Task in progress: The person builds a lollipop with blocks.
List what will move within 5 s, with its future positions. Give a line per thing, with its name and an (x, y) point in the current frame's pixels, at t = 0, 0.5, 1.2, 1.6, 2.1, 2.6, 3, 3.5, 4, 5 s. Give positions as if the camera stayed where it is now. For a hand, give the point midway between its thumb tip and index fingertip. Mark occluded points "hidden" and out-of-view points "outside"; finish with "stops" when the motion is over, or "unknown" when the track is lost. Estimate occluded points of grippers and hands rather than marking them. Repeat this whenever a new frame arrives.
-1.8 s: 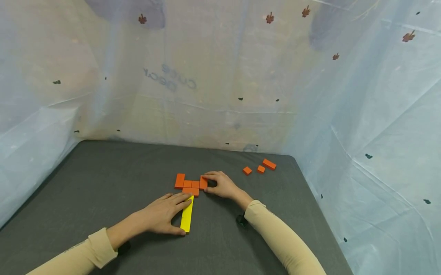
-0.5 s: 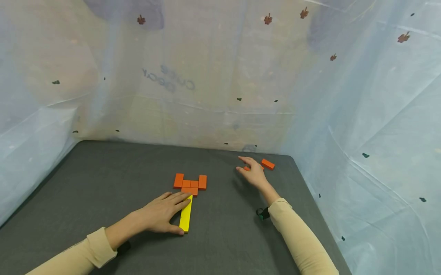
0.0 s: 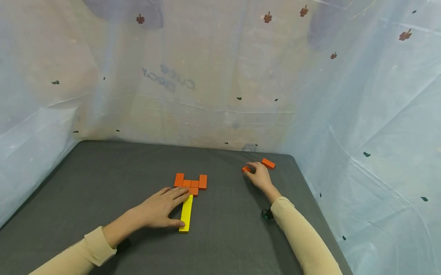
small orange square block: (246, 170) (246, 170) (243, 168) (228, 162) (208, 163) (194, 170) (189, 175) stops
left hand: (184, 210) (183, 201) unknown
right hand: (243, 168) (244, 170) (240, 168) (225, 163) (204, 164) (190, 170) (186, 175) (185, 176) (189, 173) (246, 162)

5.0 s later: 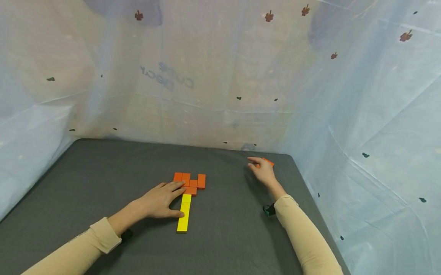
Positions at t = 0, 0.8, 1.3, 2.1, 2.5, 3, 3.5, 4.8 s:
small orange square block: hidden (258, 168) (259, 168) (244, 162) (228, 162) (208, 167) (196, 173) (194, 177)
right hand: (245, 162) (258, 168) (258, 168) (242, 162) (226, 163) (206, 168) (194, 173) (192, 177)

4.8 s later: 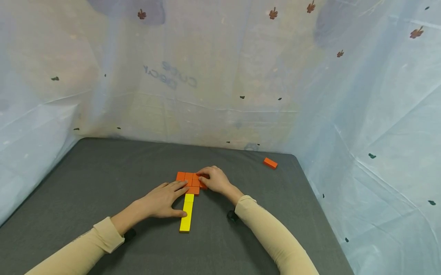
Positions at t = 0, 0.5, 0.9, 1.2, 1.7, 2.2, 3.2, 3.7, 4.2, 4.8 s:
orange rectangular block: (271, 163) (271, 163) (271, 163) (271, 163) (270, 163) (270, 162) (267, 164) (255, 161) (236, 157) (209, 160)
right hand: (195, 176) (200, 173) (220, 168) (234, 165) (259, 163) (272, 163) (269, 166) (257, 163) (238, 160) (211, 163)

